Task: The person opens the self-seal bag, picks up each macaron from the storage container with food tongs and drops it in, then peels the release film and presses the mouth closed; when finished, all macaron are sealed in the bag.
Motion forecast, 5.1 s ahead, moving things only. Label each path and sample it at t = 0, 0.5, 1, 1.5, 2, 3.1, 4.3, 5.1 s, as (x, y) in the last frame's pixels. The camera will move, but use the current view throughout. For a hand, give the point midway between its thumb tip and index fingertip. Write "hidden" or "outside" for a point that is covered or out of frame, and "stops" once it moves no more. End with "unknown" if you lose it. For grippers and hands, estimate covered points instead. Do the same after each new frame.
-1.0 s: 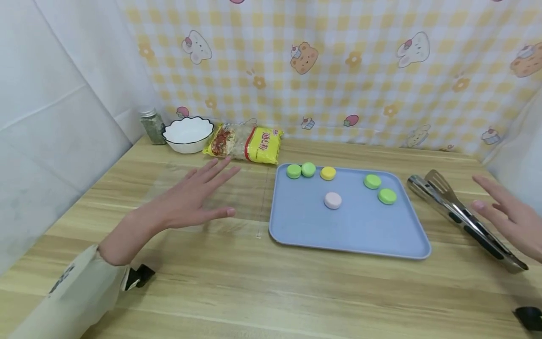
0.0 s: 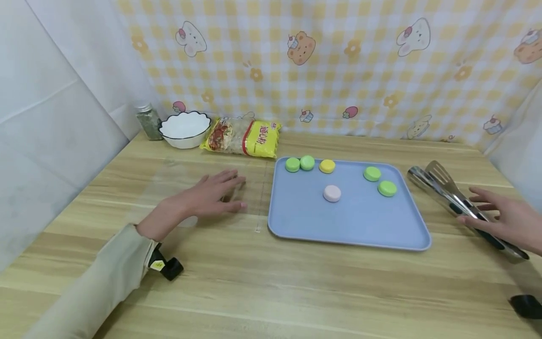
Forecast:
metal food tongs: (462, 207) (464, 207) (463, 206) (463, 207) (464, 207) (462, 186) (442, 198) (432, 200)
right hand: (465, 204) (463, 210) (464, 210) (464, 210) (466, 210) (477, 193) (463, 206) (454, 207)

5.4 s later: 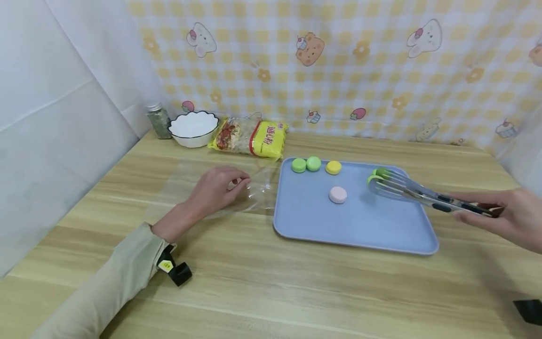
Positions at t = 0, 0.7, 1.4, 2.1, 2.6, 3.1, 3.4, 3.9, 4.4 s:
metal food tongs: (431, 199) (335, 181) (292, 185) (287, 190) (281, 196) (290, 188) (282, 186) (278, 198) (277, 190)
green macaron: (381, 180) (299, 173) (256, 183) (250, 187) (246, 196) (247, 185) (240, 207) (239, 203) hidden
left hand: (246, 182) (246, 182) (248, 179) (245, 175) (246, 176) (242, 172) stops
right hand: (450, 204) (352, 187) (304, 190) (299, 193) (293, 200) (304, 190) (295, 190) (293, 201) (289, 194)

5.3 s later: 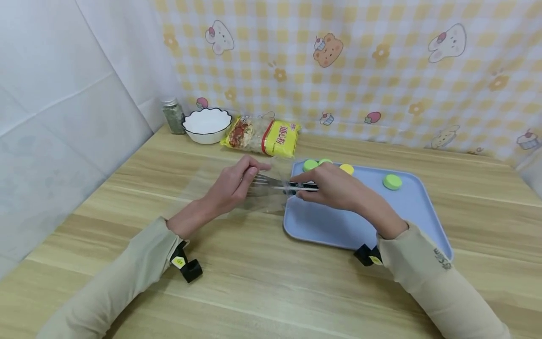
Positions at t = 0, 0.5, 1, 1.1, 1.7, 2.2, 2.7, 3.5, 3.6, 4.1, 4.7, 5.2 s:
metal food tongs: (281, 186) (269, 184) (265, 185) (264, 185) (267, 185) (273, 185) (280, 183) (432, 183) (439, 183) (445, 188) (446, 199) (446, 194)
right hand: (290, 191) (278, 190) (272, 189) (273, 192) (275, 195) (280, 191) (290, 188) (454, 196) (461, 196) (468, 201) (469, 207) (471, 204)

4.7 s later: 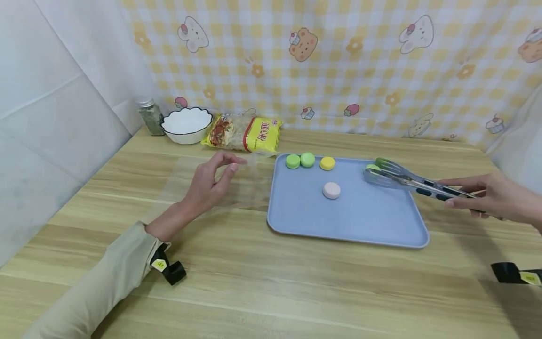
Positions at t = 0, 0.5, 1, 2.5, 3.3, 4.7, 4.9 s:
metal food tongs: (422, 186) (421, 181) (425, 176) (259, 180) (248, 173) (241, 172) (253, 168)
green macaron: (373, 170) (376, 168) (376, 164) (223, 177) (213, 172) (212, 173) hidden
right hand: (443, 192) (444, 189) (447, 181) (272, 183) (258, 174) (250, 174) (266, 172)

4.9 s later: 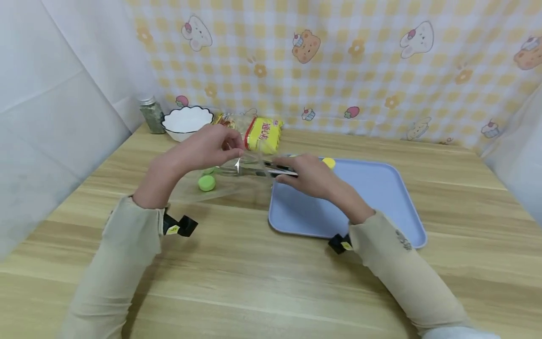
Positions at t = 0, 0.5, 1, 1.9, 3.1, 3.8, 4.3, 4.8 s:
metal food tongs: (257, 168) (274, 165) (299, 174) (386, 184) (349, 167) (286, 168) (266, 166) (256, 166)
pale pink macaron: (335, 191) (335, 191) (335, 191) (335, 191) (300, 167) (248, 170) (231, 168) (225, 168)
right hand: (269, 172) (290, 171) (319, 178) (408, 183) (373, 170) (304, 170) (278, 168) (267, 170)

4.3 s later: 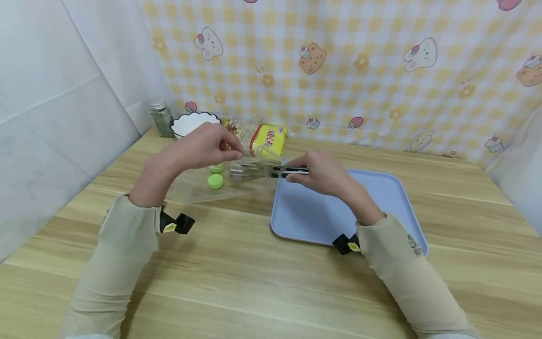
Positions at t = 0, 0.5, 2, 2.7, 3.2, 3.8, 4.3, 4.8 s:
metal food tongs: (271, 171) (262, 171) (262, 172) (349, 176) (384, 167) (375, 175) stops
right hand: (283, 173) (272, 175) (275, 175) (370, 177) (405, 170) (394, 178) (393, 178) (398, 177)

